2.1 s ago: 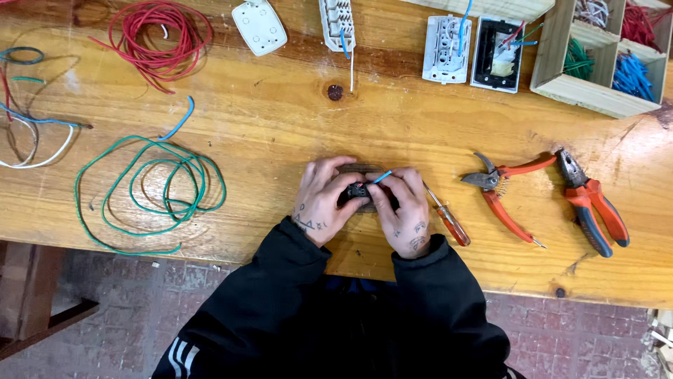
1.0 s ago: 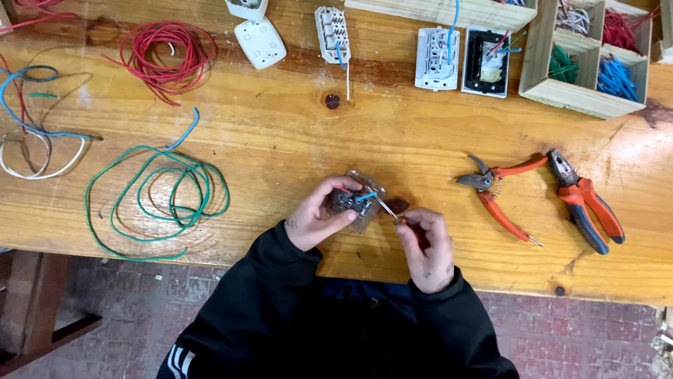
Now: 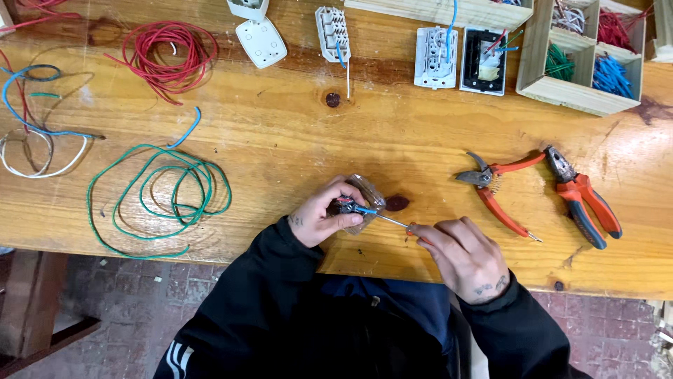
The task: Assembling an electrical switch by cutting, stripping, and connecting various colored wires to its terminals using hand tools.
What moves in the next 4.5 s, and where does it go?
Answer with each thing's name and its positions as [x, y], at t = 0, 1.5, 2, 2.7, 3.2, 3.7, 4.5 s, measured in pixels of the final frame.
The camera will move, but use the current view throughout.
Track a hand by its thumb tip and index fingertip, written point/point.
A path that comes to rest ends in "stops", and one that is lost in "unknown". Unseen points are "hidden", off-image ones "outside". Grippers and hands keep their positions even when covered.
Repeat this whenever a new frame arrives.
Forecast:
clear plastic switch with red and blue leads: [355, 205] [341, 195] [338, 191] [343, 189] [338, 186] stops
red-handled screwdriver: [411, 228] [411, 199] [402, 194] [407, 188] [404, 182] stops
left hand: [363, 219]/[364, 200] [356, 202]/[352, 185] [355, 200]/[351, 184] [358, 198]/[354, 186] [354, 193]/[349, 179] stops
right hand: [424, 236]/[414, 226] [446, 206]/[440, 191] [445, 183]/[422, 191] [435, 174]/[421, 181] [430, 188]/[426, 174] [438, 183]/[440, 160] [440, 180]/[431, 159]

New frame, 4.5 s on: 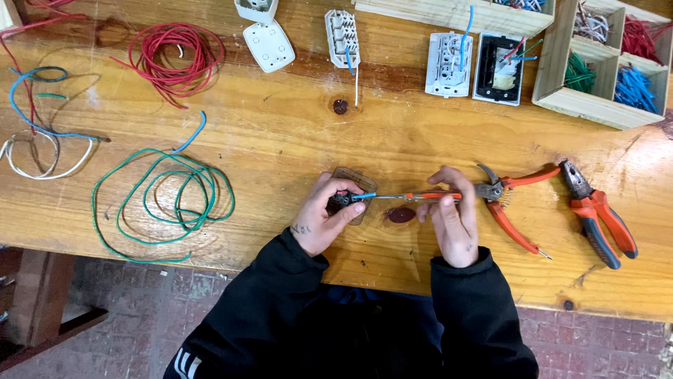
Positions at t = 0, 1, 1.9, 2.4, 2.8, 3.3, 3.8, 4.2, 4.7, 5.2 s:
clear plastic switch with red and blue leads: [348, 197] [347, 198] [350, 201] [348, 206] [344, 202] [350, 208] [348, 211] [347, 194] [347, 186] [362, 178]
red-handled screwdriver: [414, 196] [413, 193] [414, 193] [415, 205] [416, 201] [417, 207] [415, 211] [444, 197] [456, 190] [451, 199]
left hand: [362, 206]/[359, 190] [362, 206]/[358, 192] [362, 212]/[362, 196] [360, 217]/[360, 201] [357, 213]/[358, 193] [363, 222]/[364, 203] [358, 223]/[360, 205] [356, 212]/[356, 185] [355, 193]/[348, 179] [329, 237]/[319, 218]
right hand: [452, 197]/[443, 174] [448, 199]/[449, 186] [451, 199]/[455, 186] [456, 194]/[433, 219] [448, 206]/[450, 193] [461, 200]/[439, 211] [447, 214]/[444, 199] [479, 201]/[455, 216] [458, 210]/[478, 208] [446, 213]/[457, 221]

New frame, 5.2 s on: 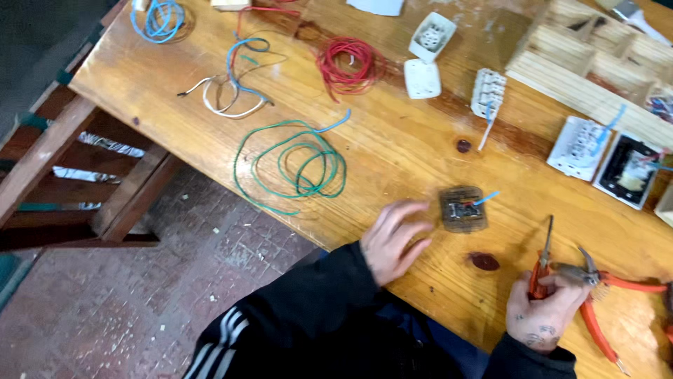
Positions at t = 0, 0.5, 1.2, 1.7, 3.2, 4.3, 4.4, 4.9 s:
long loosely coiled green wire: [290, 165] [289, 169] [287, 170] [313, 187] [348, 205] [358, 206] stops
orange and grey combination pliers: outside outside outside outside outside [502, 340] [495, 343] [490, 329]
left hand: [430, 241]/[428, 221] [268, 227]/[261, 201] [263, 220]/[263, 207] [352, 239]/[361, 229] [430, 289]/[440, 289] [455, 311]/[457, 305] [454, 314]/[454, 310] [456, 309]/[450, 309]
right hand: [533, 273]/[545, 284] [523, 267]/[534, 270] [525, 267]/[533, 269] [545, 278]/[549, 284] outside/[653, 372] [487, 358]/[473, 326] [480, 355]/[466, 322] [479, 346]/[461, 331]

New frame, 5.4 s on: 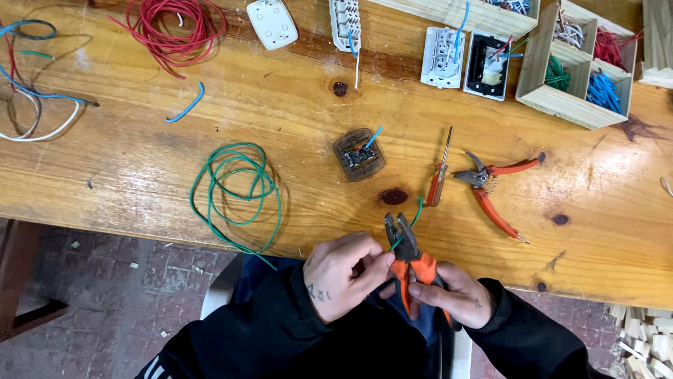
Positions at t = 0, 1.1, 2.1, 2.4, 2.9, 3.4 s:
long loosely coiled green wire: [236, 197] [247, 197] [247, 195] [248, 193] [247, 191] [192, 150]
orange and grey combination pliers: [413, 266] [413, 280] [384, 315] [376, 313] [394, 311] [495, 294]
short green wire piece: hidden [397, 248] [382, 296] [376, 292] [359, 261] [255, 184]
left hand: [391, 255]/[374, 268] [399, 272]/[406, 200] [376, 296]/[361, 305] [369, 292]/[358, 302] [350, 268]/[355, 272] [244, 193]/[248, 190]
right hand: [411, 288]/[387, 279] [410, 299]/[391, 300] [367, 344]/[350, 353] [366, 330]/[354, 352] [380, 339]/[353, 320] [470, 314]/[437, 290]

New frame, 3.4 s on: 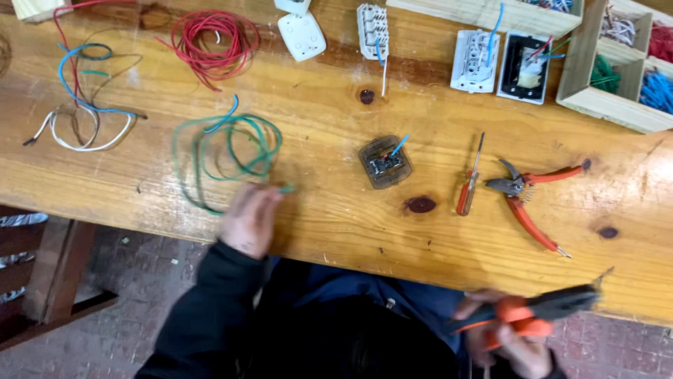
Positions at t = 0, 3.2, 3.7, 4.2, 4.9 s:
long loosely coiled green wire: [227, 158] [186, 149] stops
orange and grey combination pliers: [529, 313] [648, 218] stops
short green wire piece: [284, 189] hidden hidden hidden [389, 225]

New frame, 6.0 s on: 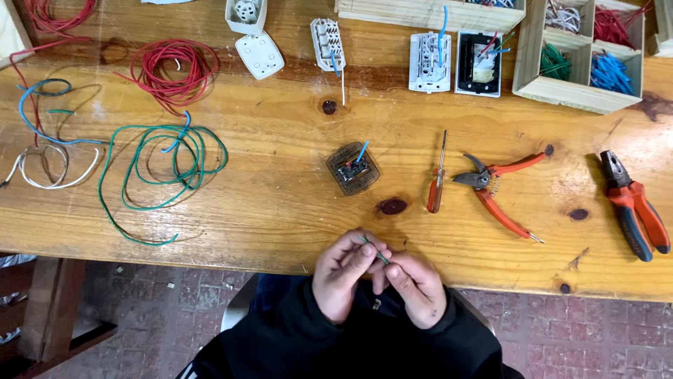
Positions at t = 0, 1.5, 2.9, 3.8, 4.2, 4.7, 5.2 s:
orange-handled spring shears: [486, 180] [490, 185] [419, 243] [430, 253] [476, 207] [528, 184] [528, 184]
short green wire piece: [376, 252] [383, 263] [411, 222] [417, 231] [402, 225] [413, 237] [407, 252]
left hand: [371, 248]/[380, 248] [376, 272]/[378, 264] [397, 237]/[396, 229] [403, 251]/[411, 243] [387, 240]/[395, 227] [402, 243]/[405, 235] [399, 259]/[403, 261]
right hand: [394, 270]/[377, 270] [498, 224]/[522, 166] [409, 264]/[427, 228] [426, 252]/[441, 238] [462, 229]/[491, 201] [462, 220]/[465, 201] [420, 245]/[412, 249]

